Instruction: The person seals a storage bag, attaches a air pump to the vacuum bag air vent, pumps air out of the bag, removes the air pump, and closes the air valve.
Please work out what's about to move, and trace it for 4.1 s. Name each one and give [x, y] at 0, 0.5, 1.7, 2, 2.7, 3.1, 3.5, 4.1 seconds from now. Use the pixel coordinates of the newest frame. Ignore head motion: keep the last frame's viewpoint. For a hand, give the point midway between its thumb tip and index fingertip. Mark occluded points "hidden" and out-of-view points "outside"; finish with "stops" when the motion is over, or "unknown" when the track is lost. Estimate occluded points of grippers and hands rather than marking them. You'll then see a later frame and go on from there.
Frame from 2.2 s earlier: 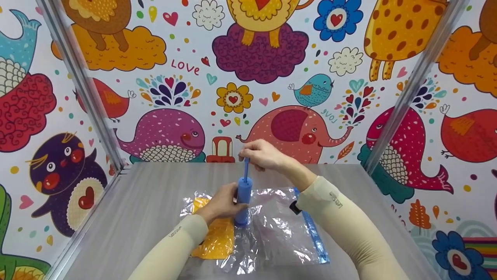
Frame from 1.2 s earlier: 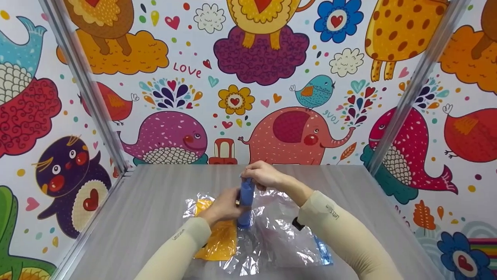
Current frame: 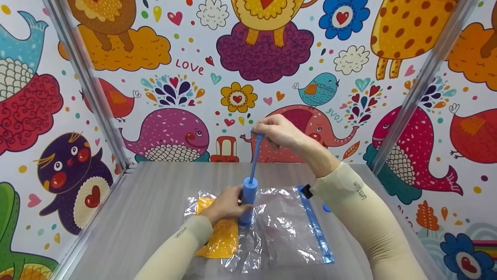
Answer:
right hand: [253, 137] [249, 146] [248, 183] [251, 183] [256, 151] [257, 140] [256, 138] [251, 152]

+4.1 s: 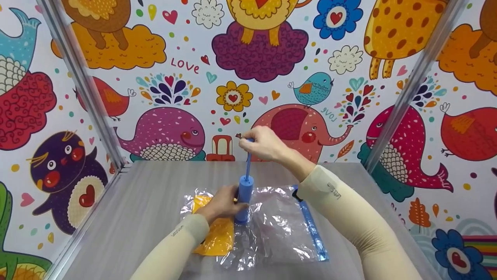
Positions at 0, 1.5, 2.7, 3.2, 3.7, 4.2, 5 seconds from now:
left hand: [247, 203] [244, 206] [237, 227] stops
right hand: [246, 150] [240, 190] [244, 195] [240, 191] stops

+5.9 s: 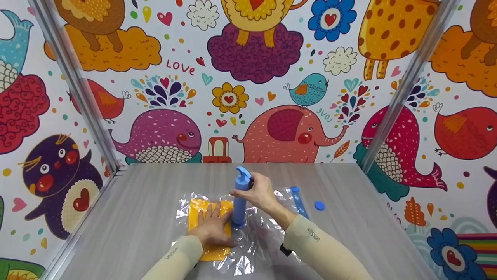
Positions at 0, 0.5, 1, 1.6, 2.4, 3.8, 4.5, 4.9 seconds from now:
blue hand air pump: [240, 199] [239, 200] [239, 200] [240, 200] [241, 200] [241, 193] [254, 183] [267, 177]
right hand: [236, 188] [235, 189] [235, 189] [234, 189] [237, 197] [238, 189] [253, 179] [265, 175]

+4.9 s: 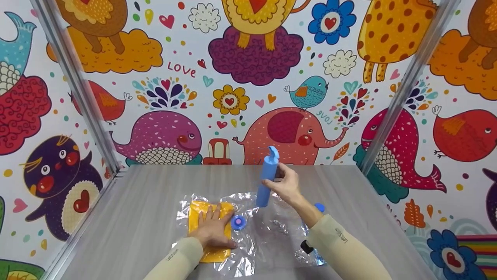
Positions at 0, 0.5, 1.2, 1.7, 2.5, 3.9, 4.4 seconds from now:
blue hand air pump: [267, 179] [294, 179] [326, 185] [349, 190] [367, 198] [375, 201] [375, 201]
right hand: [266, 177] [293, 177] [328, 180] [352, 187] [368, 200] [372, 211] [373, 207]

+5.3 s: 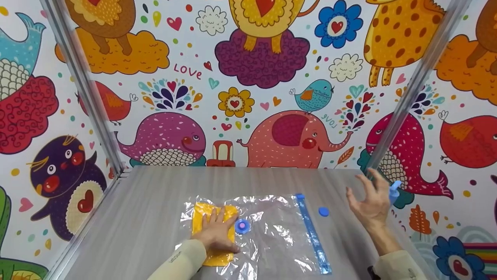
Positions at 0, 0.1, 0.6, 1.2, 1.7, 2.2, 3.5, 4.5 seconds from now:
round blue valve cap: [324, 212] [324, 212] [324, 212] [323, 211] [323, 211] [323, 211] [290, 202] [250, 216]
right hand: [353, 184] [343, 187] [322, 202] [322, 215] [321, 215] [321, 213] [286, 209] [250, 223]

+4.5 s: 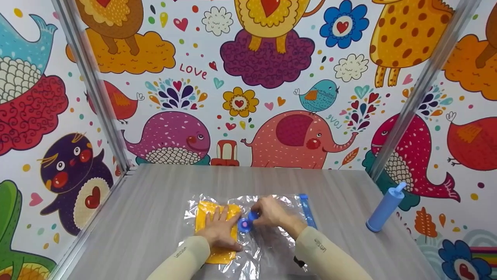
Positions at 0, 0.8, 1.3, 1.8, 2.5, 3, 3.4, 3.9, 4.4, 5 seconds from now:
round blue valve cap: [253, 215] [245, 223] stops
right hand: [252, 222] [244, 230] [246, 231] [247, 229] [242, 227] [242, 229] [244, 230] [240, 229] [241, 228] [244, 230]

